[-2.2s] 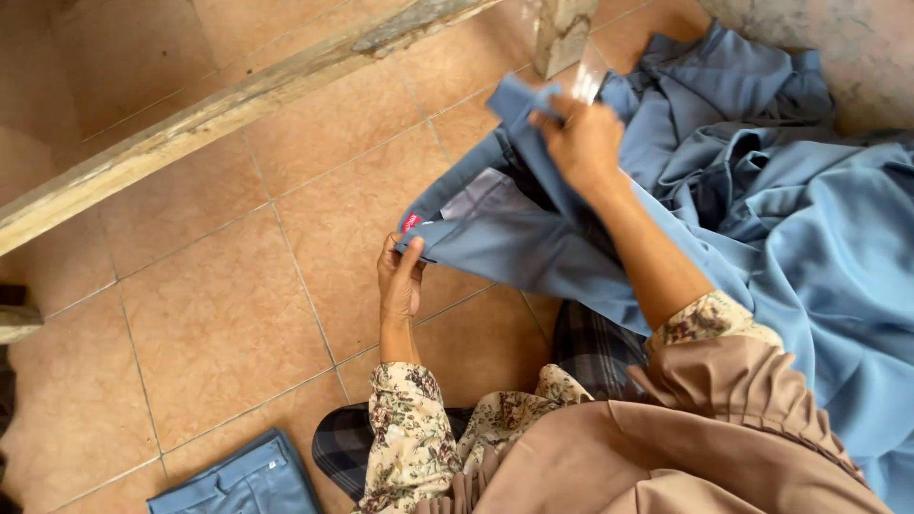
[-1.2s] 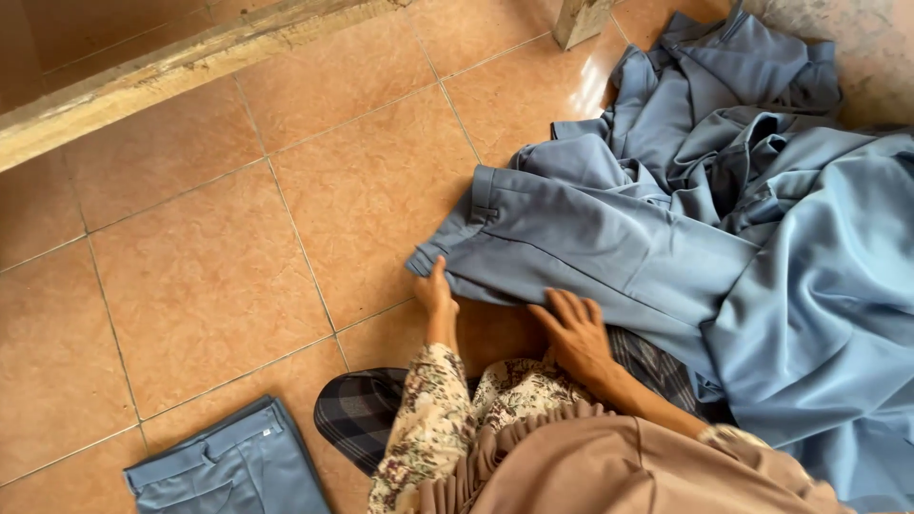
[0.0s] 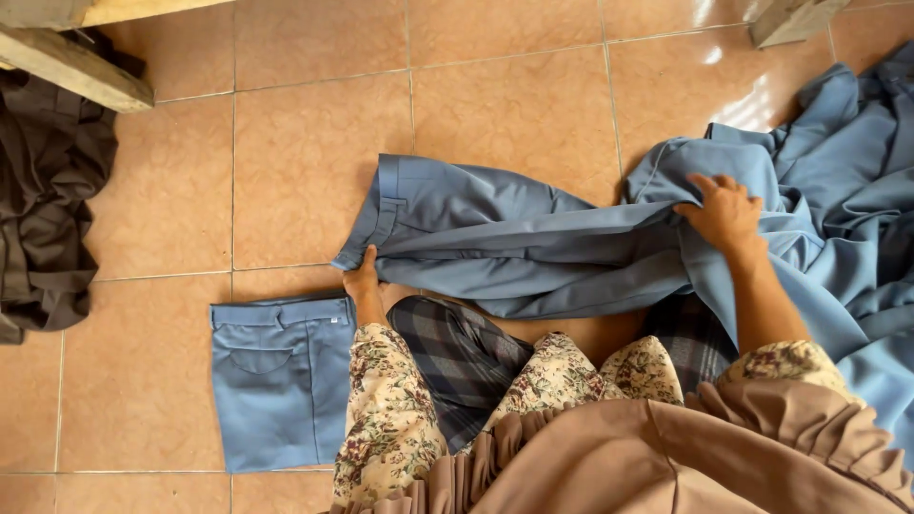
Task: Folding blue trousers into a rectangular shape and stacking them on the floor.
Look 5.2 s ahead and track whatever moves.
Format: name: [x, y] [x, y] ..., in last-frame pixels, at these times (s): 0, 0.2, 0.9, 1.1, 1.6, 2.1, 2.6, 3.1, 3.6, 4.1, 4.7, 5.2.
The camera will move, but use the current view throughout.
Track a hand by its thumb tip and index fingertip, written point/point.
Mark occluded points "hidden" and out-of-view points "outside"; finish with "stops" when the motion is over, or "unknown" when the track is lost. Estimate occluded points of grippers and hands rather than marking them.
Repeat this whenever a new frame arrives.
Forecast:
blue trousers: [628, 250] [598, 253] [574, 248] [573, 245] [566, 255] [571, 260] [559, 250] [581, 259] [589, 263] [596, 261] [616, 272] [574, 253]
left hand: [369, 246]/[362, 257] [372, 241]/[354, 265] [408, 285]/[379, 271] [370, 281]/[352, 307] [358, 276]/[384, 288] [401, 254]/[384, 263] [350, 202]/[361, 214] [339, 200]/[354, 207] [332, 208]/[348, 213] [324, 215]/[339, 219] [311, 216]/[327, 225] [304, 213]/[317, 226]
right hand: [678, 208]/[693, 174] [603, 220]/[598, 203] [475, 239]/[465, 241] [447, 209]/[442, 216] [462, 269]/[455, 271] [472, 298]/[466, 298] [571, 241]/[563, 241] [510, 265]/[512, 260] [513, 252]/[521, 249] [545, 290]/[546, 281] [549, 282]/[550, 272] [596, 236]/[593, 230]

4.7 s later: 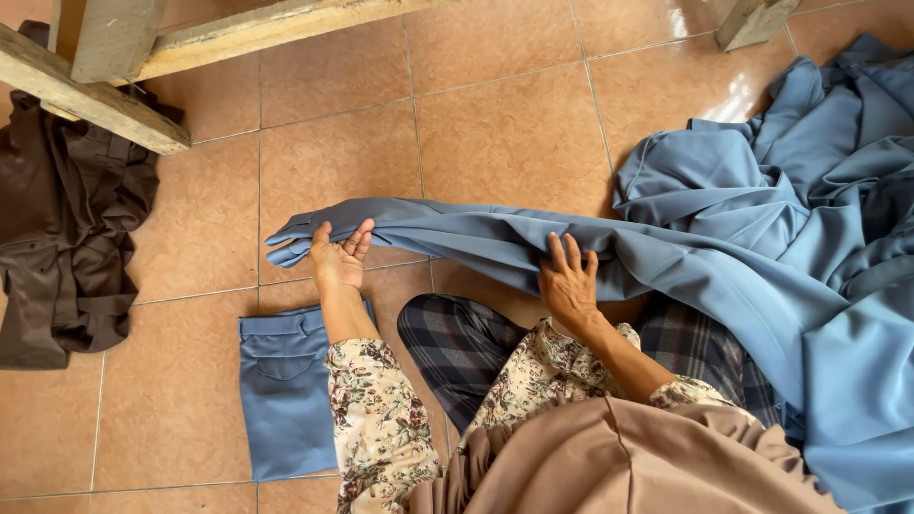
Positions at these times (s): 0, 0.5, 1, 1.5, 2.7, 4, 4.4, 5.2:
blue trousers: [607, 254] [566, 240] [520, 160] [526, 250] [428, 234] [420, 231] [423, 207] [444, 245]
left hand: [323, 221]/[337, 229] [318, 224]/[330, 236] [277, 187]/[303, 195] [387, 282]/[404, 297] [350, 266]/[349, 284] [334, 269]/[345, 276] [292, 259]/[308, 270] [389, 289]/[393, 309]
right hand: [545, 271]/[546, 261] [584, 221]/[580, 215] [536, 147]/[531, 144] [454, 257]/[451, 257] [570, 233]/[581, 225] [563, 208]/[575, 210] [598, 126]/[610, 142] [591, 231]/[604, 233]

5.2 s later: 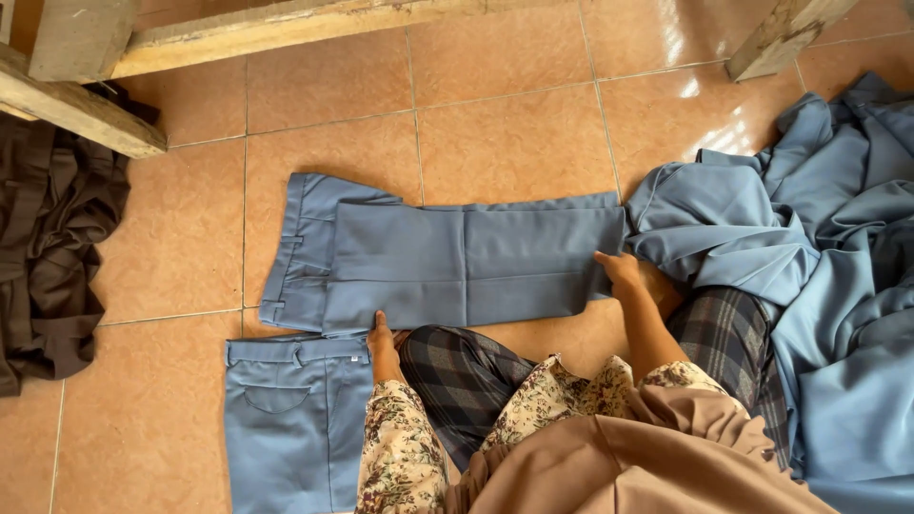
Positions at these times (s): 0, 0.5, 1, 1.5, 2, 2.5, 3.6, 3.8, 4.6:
blue trousers: [440, 261] [450, 250] [443, 261] [430, 261] [493, 266] [445, 269] [442, 266] [467, 260] [505, 244]
left hand: [379, 305]/[382, 326] [369, 311]/[382, 327] [363, 312]/[379, 329] [405, 316]/[369, 307] [537, 341]/[549, 296] [602, 368]/[609, 363] [451, 326]/[440, 294] [475, 328]/[466, 289] [589, 359]/[576, 344]
right hand: [591, 252]/[603, 254] [617, 186]/[620, 185] [610, 256]/[628, 250] [591, 253]/[606, 247] [741, 218]/[746, 203] [525, 271]/[526, 240] [583, 299]/[593, 286] [608, 267]/[612, 241] [500, 285]/[506, 253]

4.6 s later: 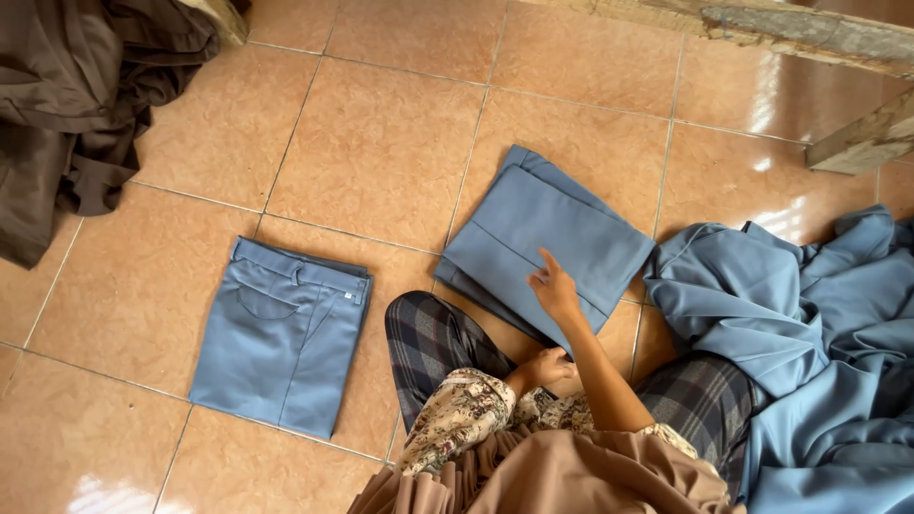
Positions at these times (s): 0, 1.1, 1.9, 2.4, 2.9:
blue trousers: [543, 243] [538, 236] [536, 197] [555, 243] [530, 273]
left hand: [583, 377]/[574, 359] [483, 270]/[466, 288] [630, 257]/[617, 223] [506, 278]/[511, 294] [506, 291]/[496, 279]
right hand: [526, 279]/[541, 251] [526, 338]/[550, 292] [537, 329]/[536, 300] [553, 330]/[557, 304] [607, 279]/[600, 277]

